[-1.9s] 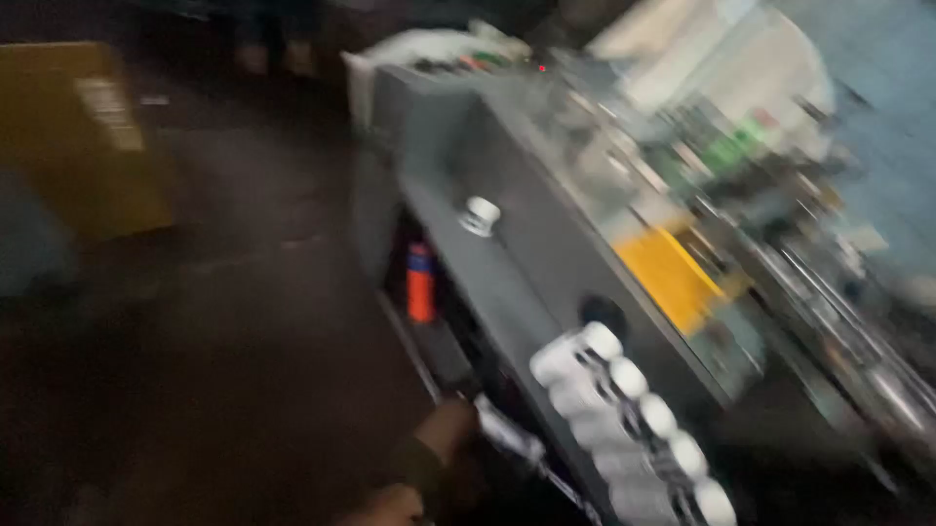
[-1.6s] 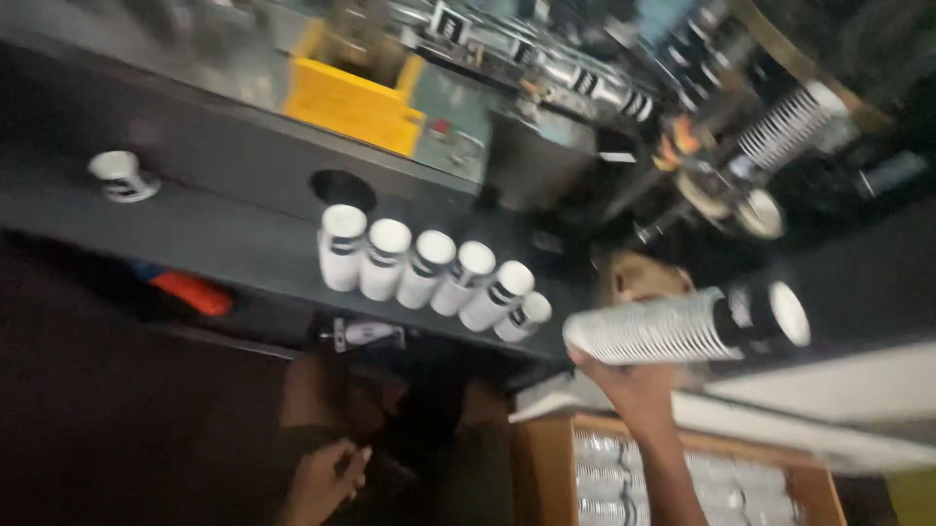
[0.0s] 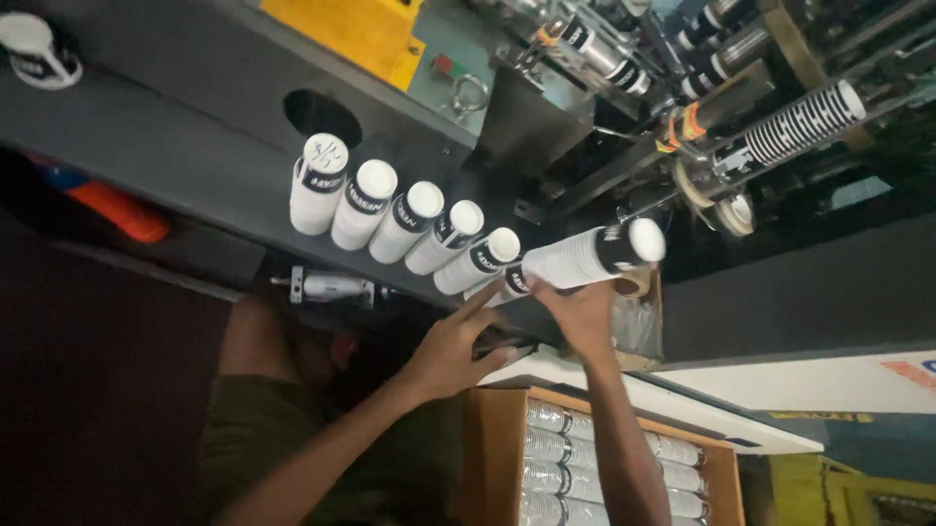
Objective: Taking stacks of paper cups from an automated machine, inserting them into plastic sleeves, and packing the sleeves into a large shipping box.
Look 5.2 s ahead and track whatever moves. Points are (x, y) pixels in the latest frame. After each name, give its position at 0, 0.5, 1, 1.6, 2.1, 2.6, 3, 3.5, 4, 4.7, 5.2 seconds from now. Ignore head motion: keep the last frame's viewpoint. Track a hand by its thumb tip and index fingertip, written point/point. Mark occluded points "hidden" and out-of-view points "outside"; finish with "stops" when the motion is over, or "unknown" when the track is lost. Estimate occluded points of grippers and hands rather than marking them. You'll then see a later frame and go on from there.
stack of paper cups: (588, 256) (555, 269) (551, 277) (551, 277) (551, 277) (557, 274) (552, 274) (548, 281) stops
stack of paper cups: (790, 131) (790, 131) (868, 56) outside (521, 364) (510, 354) (544, 344) (525, 347) (183, 115) (192, 107) (192, 107)
clear plastic sleeve: hidden hidden hidden hidden hidden hidden hidden hidden (636, 295) (488, 380) (458, 383)
left hand: (507, 357)/(500, 329) (405, 389)/(405, 372) unknown
right hand: (540, 280)/(552, 262) (532, 287)/(561, 261) (849, 98)/(934, 71) (910, 16)/outside (512, 383)/(527, 347) (547, 287)/(562, 268) (562, 285)/(588, 245) (558, 359)/(572, 322) (654, 281)/(655, 275) (509, 410)/(516, 403) (493, 379)/(497, 363)

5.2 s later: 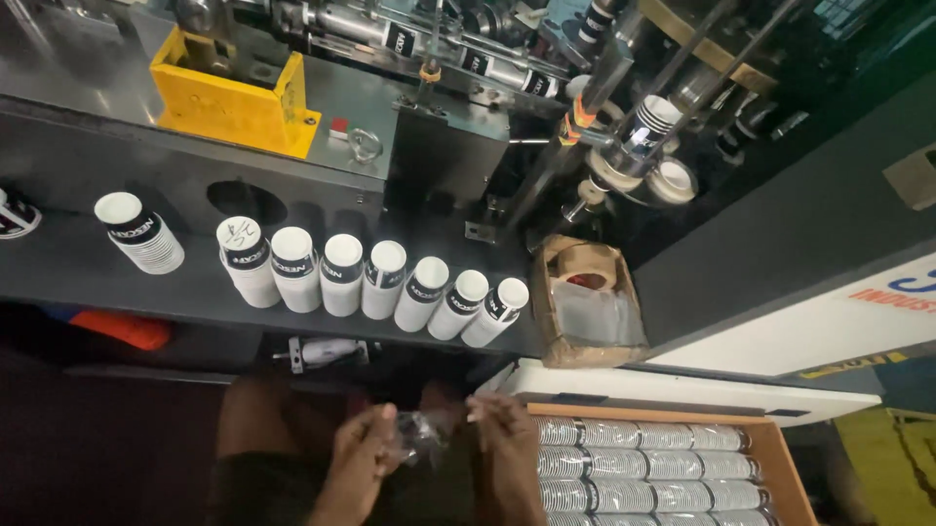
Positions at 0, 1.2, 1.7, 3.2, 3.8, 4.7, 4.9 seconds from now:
stack of paper cups: (496, 313) (489, 324) (483, 329) outside hidden hidden hidden
clear plastic sleeve: (424, 434) (552, 326) (521, 339) outside hidden hidden hidden
clear plastic sleeve: hidden hidden hidden (602, 334) (484, 446) (408, 426) (440, 431)
left hand: (401, 416)/(397, 445) (465, 332)/(456, 331) (424, 336)/(429, 346) (422, 464)/(427, 455) (454, 429)/(444, 436) (412, 425)/(411, 430) (428, 416)/(414, 442)
right hand: (464, 425)/(466, 408) (514, 330)/(513, 316) (486, 367)/(488, 360) (626, 328)/(626, 323) (483, 448)/(496, 415) (540, 383)/(547, 361) (458, 431)/(469, 407)

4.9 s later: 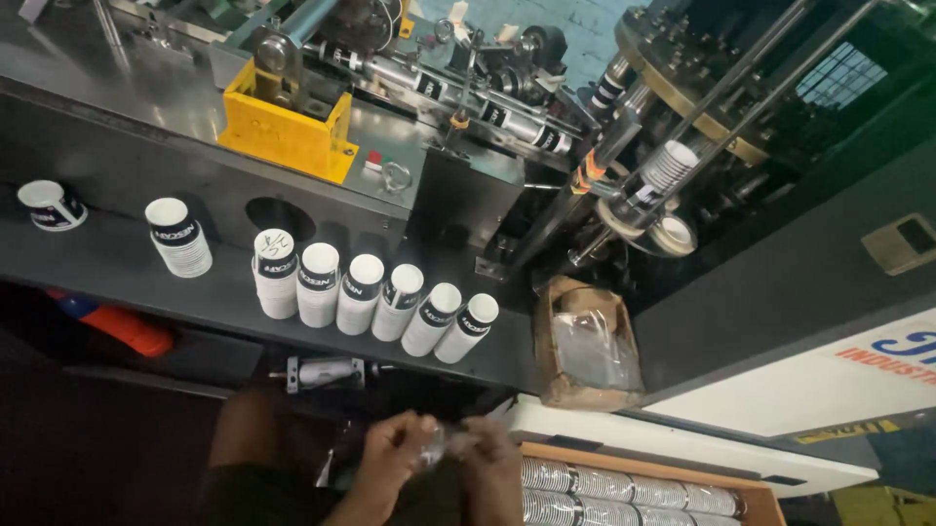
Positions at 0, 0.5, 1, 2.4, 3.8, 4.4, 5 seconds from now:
stack of paper cups: (467, 329) (467, 329) (470, 324) (498, 524) hidden hidden hidden
clear plastic sleeve: (442, 443) (428, 507) (483, 355) (500, 520) hidden hidden hidden
clear plastic sleeve: hidden hidden hidden hidden (431, 446) (414, 511) (434, 355)
left hand: (431, 426)/(415, 452) (425, 464)/(415, 475) (456, 316)/(449, 314) (479, 520)/(474, 503) (404, 417)/(396, 440) (402, 459)/(398, 474) (406, 327)/(398, 326)
right hand: (459, 443)/(470, 420) (439, 498)/(438, 492) (503, 299)/(495, 288) outside/(488, 492) (439, 428)/(448, 404) (452, 463)/(446, 467) (455, 327)/(447, 316)

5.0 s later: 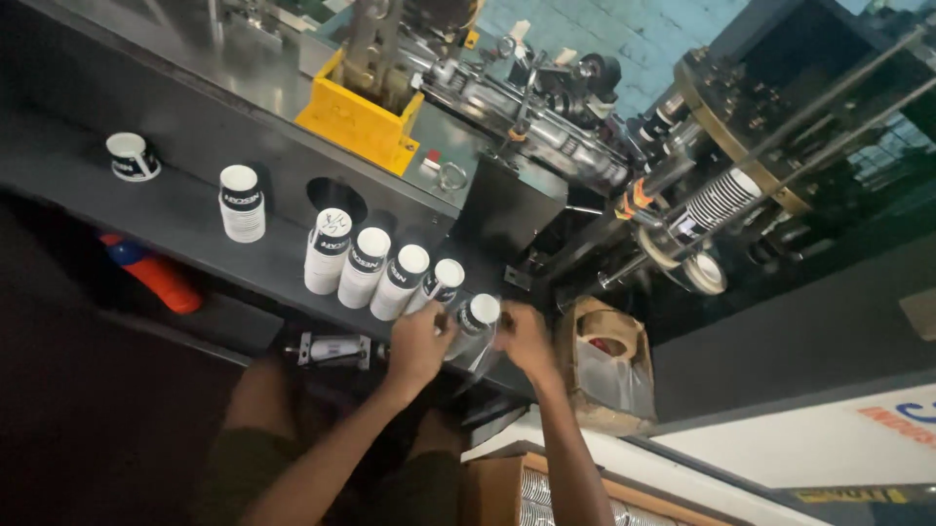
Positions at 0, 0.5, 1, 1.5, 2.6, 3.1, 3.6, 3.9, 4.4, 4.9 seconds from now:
stack of paper cups: (469, 330) (494, 357) (461, 465) outside hidden hidden hidden hidden hidden hidden
clear plastic sleeve: (474, 348) (497, 358) (459, 466) outside hidden hidden hidden hidden hidden hidden
clear plastic sleeve: hidden hidden hidden hidden (643, 385) (648, 387) (492, 378) (476, 401) (438, 489) (464, 332)
left hand: (454, 316)/(446, 314) (449, 364)/(448, 360) (466, 404)/(464, 407) (490, 480)/(493, 461) (616, 365)/(588, 360) (611, 374)/(593, 371) (419, 393)/(416, 399) (441, 399)/(429, 425) (429, 443)/(425, 457) (435, 297)/(427, 299)
right hand: (495, 324)/(489, 312) (481, 379)/(485, 368) (478, 437)/(457, 427) outside/(546, 519) (659, 392)/(659, 385) (636, 386)/(638, 369) (583, 397)/(583, 380) (498, 426)/(500, 407) (463, 452)/(455, 458) (478, 278)/(471, 271)

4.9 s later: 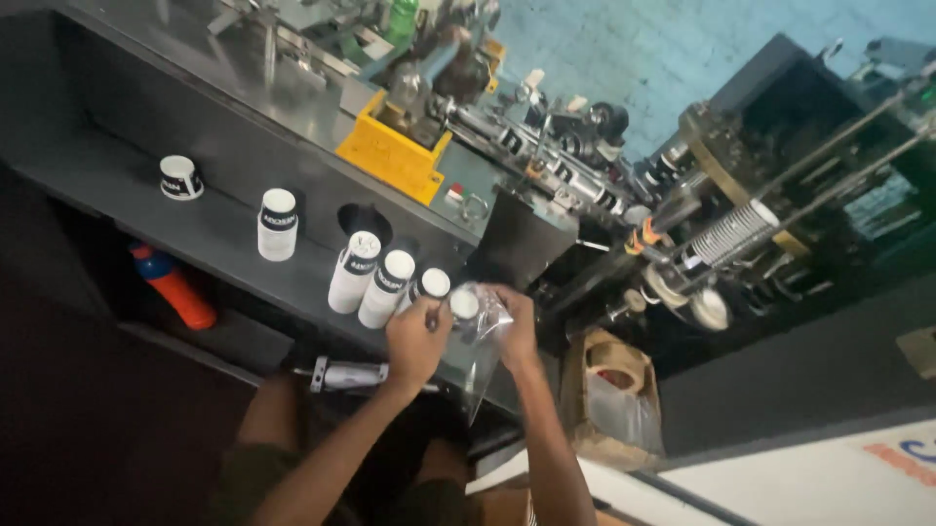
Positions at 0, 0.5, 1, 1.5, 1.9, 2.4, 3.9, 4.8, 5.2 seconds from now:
stack of paper cups: (461, 311) (465, 338) (475, 408) (482, 488) outside stops
stack of paper cups: (424, 291) (424, 291) (424, 291) (424, 291) (424, 291) (424, 291) (424, 291) (457, 360) (481, 506)
clear plastic sleeve: (480, 339) (462, 336) (476, 407) (483, 487) outside stops
clear plastic sleeve: hidden hidden hidden hidden hidden (626, 402) (451, 402) (456, 356) (479, 506)
left hand: (451, 308)/(444, 310) (428, 358)/(419, 355) (434, 372)/(453, 385) (472, 510)/(470, 501) (444, 480)/(444, 479) (419, 465)/(421, 460) (419, 368)/(427, 377) (417, 353)/(415, 352) (465, 425)/(480, 438)
right hand: (493, 294)/(485, 287) (469, 365)/(470, 350) unknown

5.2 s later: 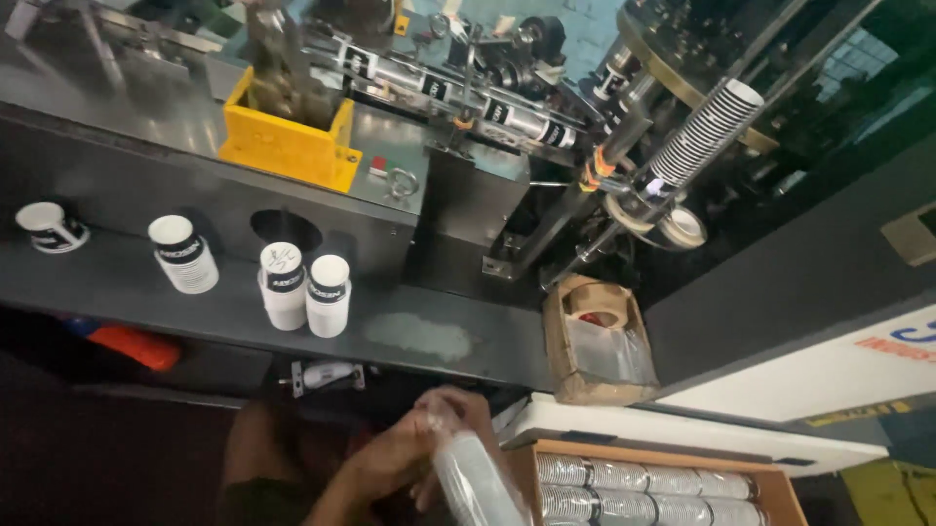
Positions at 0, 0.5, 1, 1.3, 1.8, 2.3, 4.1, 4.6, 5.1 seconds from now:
stack of paper cups: (472, 479) (456, 507) outside outside stops
clear plastic sleeve: (472, 479) (453, 507) outside outside stops
left hand: (432, 408)/(453, 415) outside/(449, 517) (433, 516)/(431, 518) outside/(398, 521) outside outside outside/(357, 512) outside/(368, 511) outside/(364, 520)
right hand: (426, 484)/(426, 461) outside/(479, 474) outside outside outside outside outside outside outside

